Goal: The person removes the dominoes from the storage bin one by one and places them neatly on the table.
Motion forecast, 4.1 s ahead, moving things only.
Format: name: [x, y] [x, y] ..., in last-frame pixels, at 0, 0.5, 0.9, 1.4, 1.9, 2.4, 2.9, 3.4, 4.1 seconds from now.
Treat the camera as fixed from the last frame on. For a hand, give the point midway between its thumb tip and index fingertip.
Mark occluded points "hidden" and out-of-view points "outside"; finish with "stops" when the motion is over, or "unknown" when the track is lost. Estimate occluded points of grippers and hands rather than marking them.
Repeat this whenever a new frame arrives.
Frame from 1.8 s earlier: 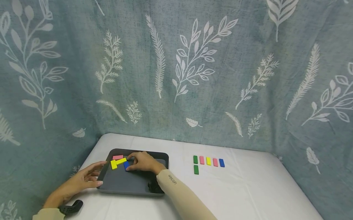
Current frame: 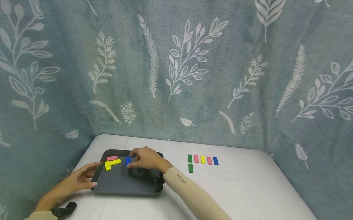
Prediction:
blue domino: [129, 161] [138, 157] [148, 155] [161, 154] [175, 156] [188, 160] [196, 164] [198, 168] [198, 169]
right hand: [135, 160] [143, 156] [153, 155] [165, 153] [179, 155] [191, 159] [199, 164] [201, 167] [201, 167]

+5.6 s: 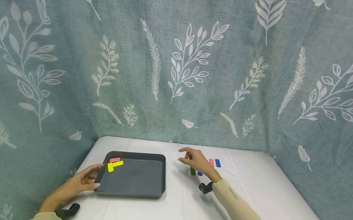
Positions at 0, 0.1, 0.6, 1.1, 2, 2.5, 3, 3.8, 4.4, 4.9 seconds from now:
right hand: [182, 154] [179, 153] [161, 153] [145, 154] [127, 160] [121, 165] [123, 164] [125, 168] stops

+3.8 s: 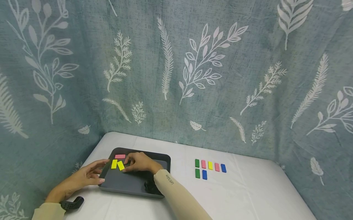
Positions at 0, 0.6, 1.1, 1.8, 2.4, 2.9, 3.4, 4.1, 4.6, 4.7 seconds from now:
yellow domino: [121, 166] [121, 166] [123, 166] [137, 158] [154, 157] [165, 157] [178, 159] [197, 165] [208, 173] [210, 174]
right hand: [130, 166] [129, 165] [131, 164] [144, 157] [159, 157] [171, 156] [183, 158] [201, 164] [212, 171] [214, 172]

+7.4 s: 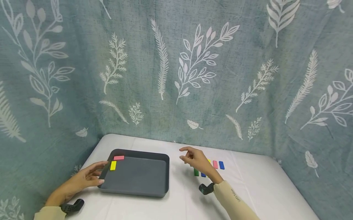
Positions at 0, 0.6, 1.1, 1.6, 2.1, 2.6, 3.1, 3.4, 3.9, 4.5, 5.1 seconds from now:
pink domino: [119, 158] [119, 158] [119, 158] [119, 158] [119, 158] [118, 157] [120, 161] [120, 161] [121, 161] [121, 164] [127, 161]
right hand: [183, 153] [161, 149] [147, 148] [137, 151] [132, 153] [127, 157] [131, 163] [130, 160] [126, 159] [127, 162] [133, 160]

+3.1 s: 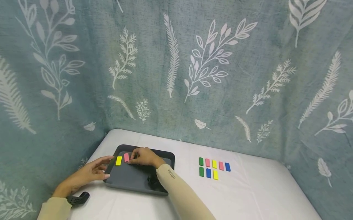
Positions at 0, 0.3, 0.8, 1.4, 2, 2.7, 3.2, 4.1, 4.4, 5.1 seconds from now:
pink domino: [126, 157] [126, 157] [127, 157] [127, 160] [133, 158] [147, 155] [158, 154] [177, 159] [184, 162] [201, 166]
right hand: [136, 160] [136, 157] [132, 155] [133, 159] [139, 157] [153, 154] [163, 154] [182, 158] [188, 161] [204, 165]

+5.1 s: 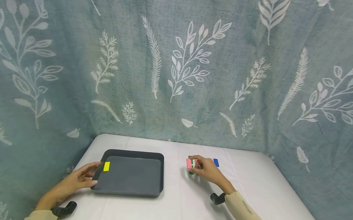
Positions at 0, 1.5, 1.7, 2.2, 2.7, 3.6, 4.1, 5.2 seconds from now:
pink domino: [189, 164] [212, 173] stops
right hand: [193, 162] [215, 170] [215, 171] [215, 170] [209, 163] [175, 154] [156, 155] [125, 159]

